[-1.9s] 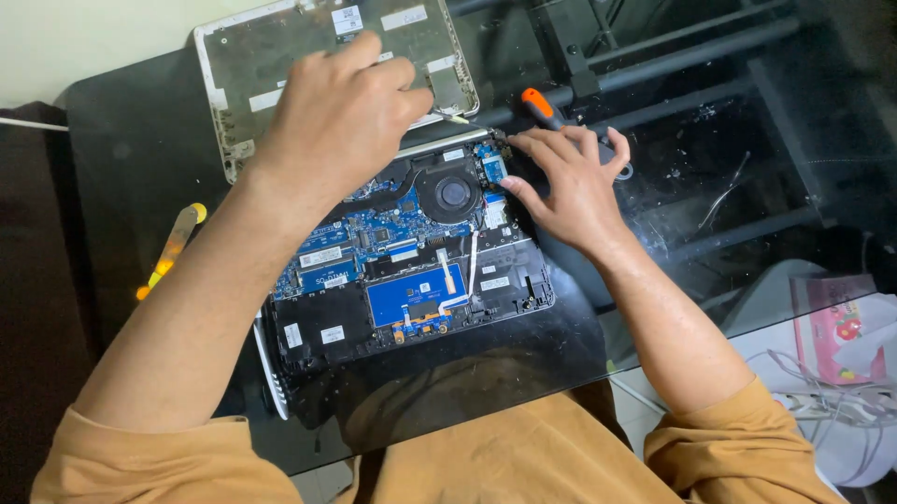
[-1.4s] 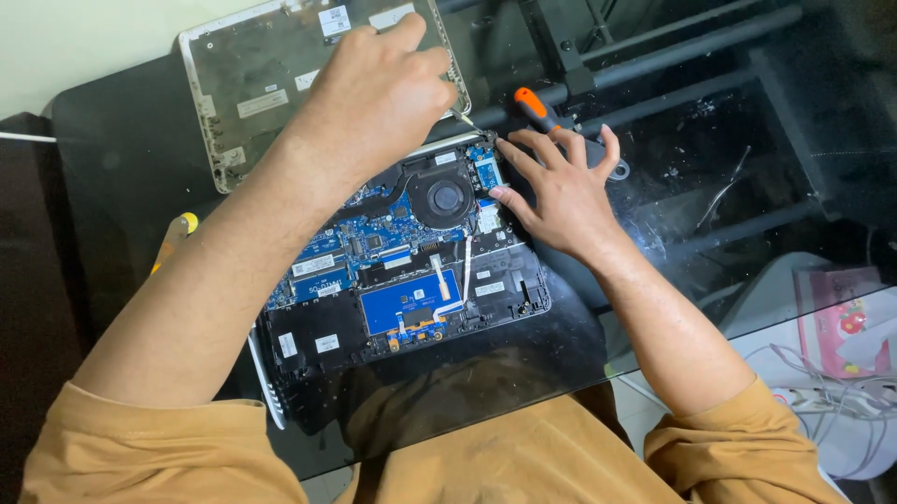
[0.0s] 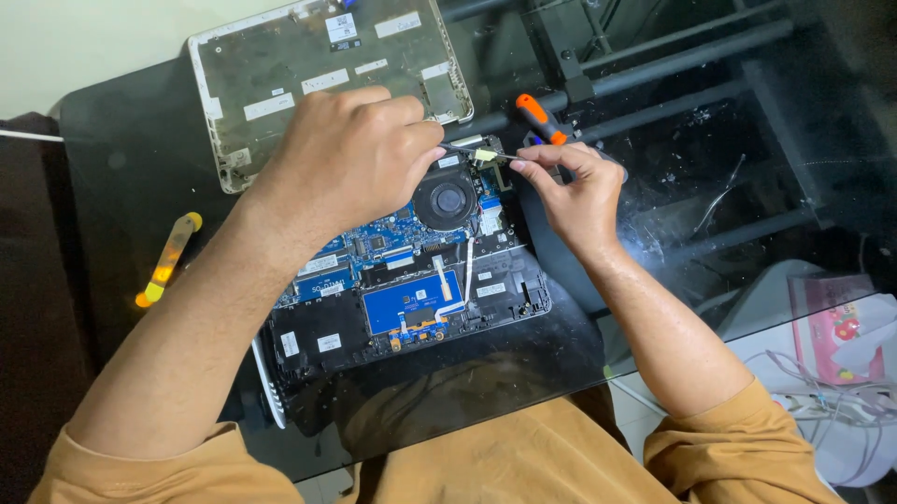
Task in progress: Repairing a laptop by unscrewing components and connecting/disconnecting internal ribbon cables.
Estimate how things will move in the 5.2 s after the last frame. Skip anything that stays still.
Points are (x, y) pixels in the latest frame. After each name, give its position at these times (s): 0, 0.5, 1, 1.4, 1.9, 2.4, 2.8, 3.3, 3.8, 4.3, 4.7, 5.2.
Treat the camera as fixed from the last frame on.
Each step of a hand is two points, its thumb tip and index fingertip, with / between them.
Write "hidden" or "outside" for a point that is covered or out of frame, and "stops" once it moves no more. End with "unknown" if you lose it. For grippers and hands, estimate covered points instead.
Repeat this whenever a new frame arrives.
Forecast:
thin black precision screwdriver with yellow tape: (448, 147) (446, 144) (445, 153) (441, 153) (441, 116) (460, 104) (468, 99) (472, 99) (488, 100) (498, 93) stops
left hand: (438, 147)/(410, 155) (436, 147)/(410, 149) (439, 152)/(382, 169) (429, 155)/(407, 160) (435, 113)/(411, 105) (431, 85)/(430, 102) (448, 76)/(431, 100) (457, 77)/(442, 94) (495, 82)/(466, 94) (512, 36)/(505, 56) (502, 40)/(495, 65) (505, 49)/(498, 76)
right hand: (514, 162)/(522, 155) (520, 158)/(527, 152) (512, 166)/(520, 165) (504, 172)/(513, 172) (495, 185)/(514, 150) (491, 193)/(505, 142) stops

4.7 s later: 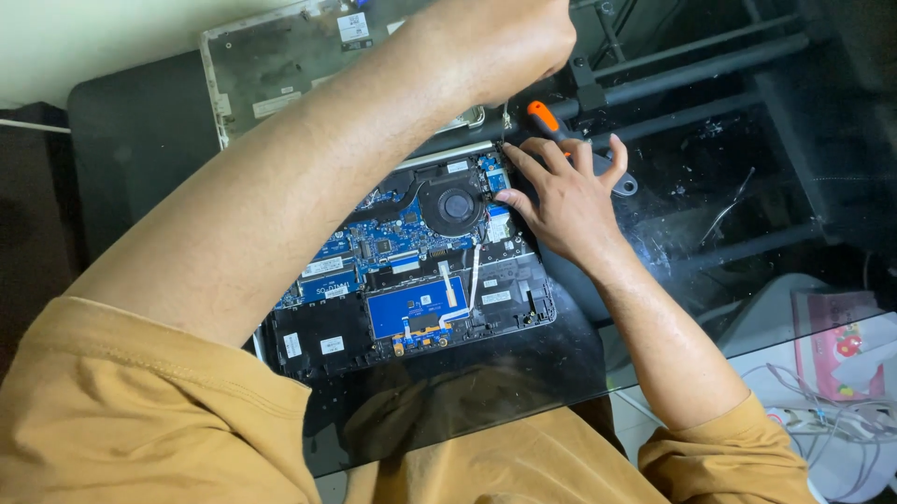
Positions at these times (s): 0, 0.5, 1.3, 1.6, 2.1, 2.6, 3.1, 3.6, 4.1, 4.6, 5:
thin black precision screwdriver with yellow tape: (507, 95) (507, 92) (505, 93) (512, 95) (519, 100) (516, 99) (513, 101) (511, 104) (383, 186) (349, 321) (344, 341)
left hand: (516, 43)/(507, 67) (518, 52)/(510, 79) (518, 55)/(509, 87) (519, 53)/(508, 85) (495, 97)/(498, 75) (503, 90)/(499, 75) (522, 79)/(511, 70) (526, 75)/(512, 65) (370, 187)/(346, 221) (340, 334)/(335, 336) (334, 355)/(330, 359)
right hand: (498, 189)/(510, 150) (494, 192)/(512, 145) (498, 190)/(514, 152) (493, 195)/(508, 145) (496, 193)/(511, 153) (494, 195)/(511, 154) (515, 179)/(510, 155) (516, 181)/(505, 150) (530, 193)/(536, 174) (410, 291)/(392, 291) (398, 306)/(383, 316)

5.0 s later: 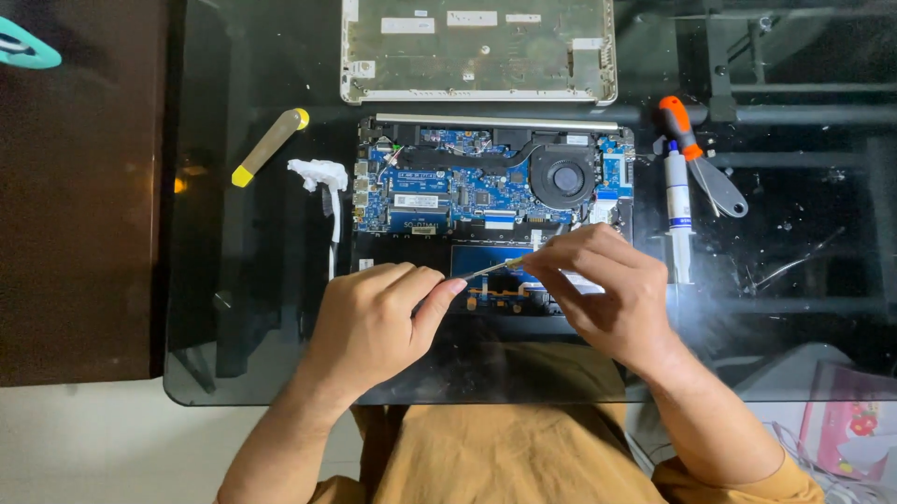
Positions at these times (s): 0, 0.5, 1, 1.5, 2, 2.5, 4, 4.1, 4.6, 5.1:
thin black precision screwdriver with yellow tape: (467, 277) (450, 301) (462, 299) (454, 291) (256, 152) (288, 99) (331, 62) stops
left hand: (458, 287)/(444, 292) (421, 318)/(419, 326) (437, 315)/(436, 326) (442, 306)/(431, 297) (246, 148)/(231, 148) (256, 73)/(257, 95) (339, 68)/(318, 78) (338, 72)/(322, 83) (362, 84)/(323, 71) (337, 93)/(315, 67)
right hand: (535, 257)/(524, 261) (574, 248)/(571, 237) (569, 253)/(569, 247) (557, 250)/(549, 242) (507, 264)/(516, 216) (511, 268)/(522, 212) (510, 264)/(519, 216) (512, 261)/(522, 217) (513, 269)/(519, 217) (495, 295)/(505, 218)

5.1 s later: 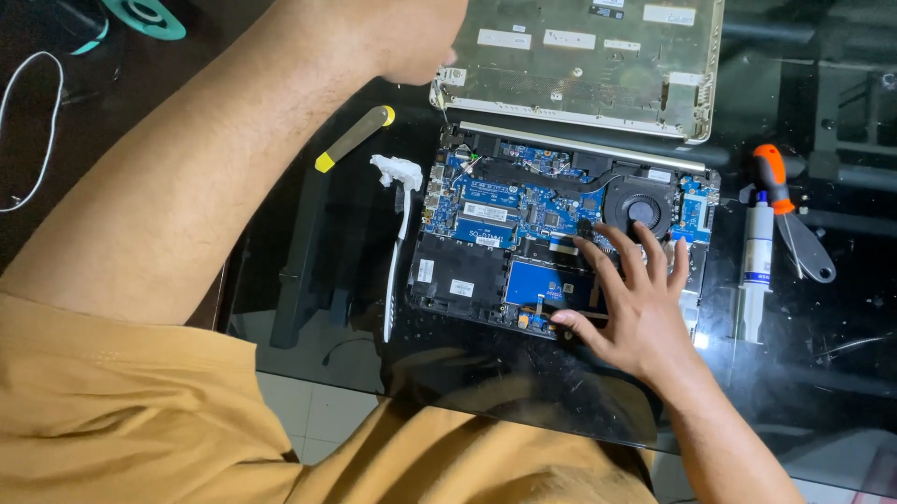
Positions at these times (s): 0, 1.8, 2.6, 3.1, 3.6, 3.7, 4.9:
thin black precision screwdriver with yellow tape: (433, 70) hidden hidden (437, 84) (531, 279) (533, 282) (511, 315)
right hand: (555, 317)/(578, 242) (530, 345)/(520, 274) (528, 344)/(519, 271) (533, 343)/(548, 268) (566, 289)/(581, 271) (568, 289)/(576, 278) (627, 311)/(652, 286)

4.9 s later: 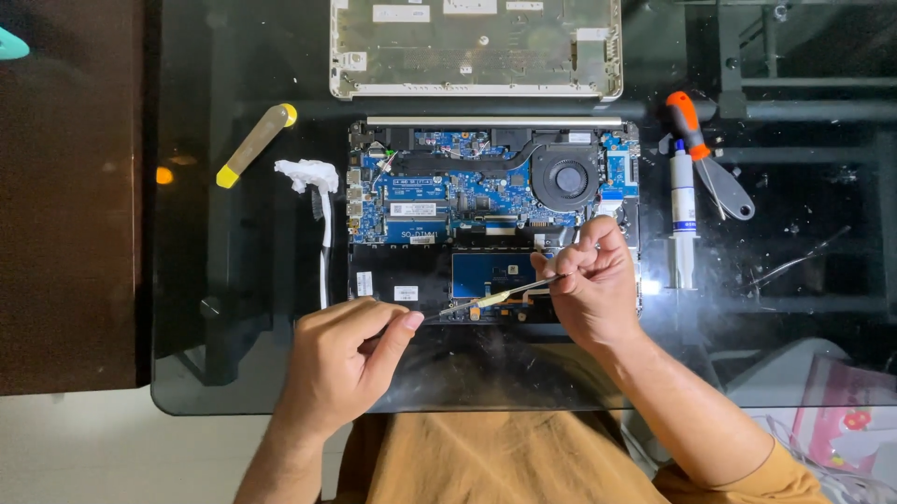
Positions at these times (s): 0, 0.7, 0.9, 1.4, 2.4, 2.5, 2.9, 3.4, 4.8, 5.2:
thin black precision screwdriver with yellow tape: (446, 312) (445, 298) (436, 288) (242, 146) (291, 117) (297, 112) (301, 104) (322, 92) (308, 102) (311, 102)
left hand: (417, 320)/(410, 329) (426, 313)/(411, 304) (412, 303)/(402, 294) (238, 135)/(202, 152) (258, 92)/(260, 113) (267, 96)/(280, 110) (252, 64)/(244, 102) (342, 76)/(312, 104) (318, 95)/(295, 99) (298, 77)/(288, 98)
right hand: (563, 283)/(585, 252) (553, 267)/(577, 239) (543, 285)/(565, 220) (498, 283)/(514, 212) (499, 284)/(511, 216) (498, 285)/(512, 217) stops

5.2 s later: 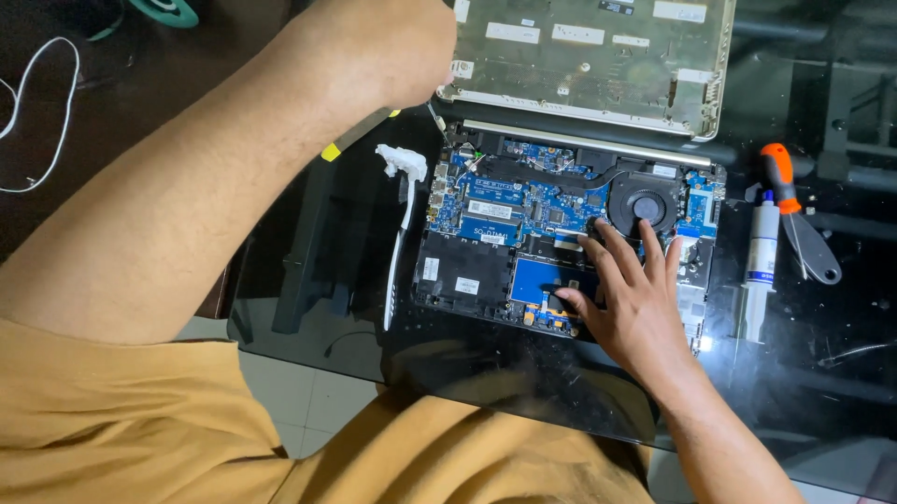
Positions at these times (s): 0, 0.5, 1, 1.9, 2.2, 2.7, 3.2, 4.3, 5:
thin black precision screwdriver with yellow tape: (426, 97) (430, 97) (434, 99) (408, 176) (358, 219) (371, 250) (395, 249) stops
left hand: (421, 73)/(407, 90) (439, 100)/(416, 98) (432, 97)/(409, 96) (386, 183)/(381, 177) (352, 233)/(350, 225) (365, 266)/(364, 254) (412, 255)/(396, 243) (616, 273)/(622, 268) (626, 263)/(631, 262)
right hand: (561, 297)/(584, 240) (559, 298)/(581, 240) (559, 293)/(583, 241) (669, 292)/(694, 249) (695, 303)/(719, 284) (671, 284)/(685, 257) (661, 277)/(659, 270) (654, 250)/(660, 235) (675, 249)/(677, 239)

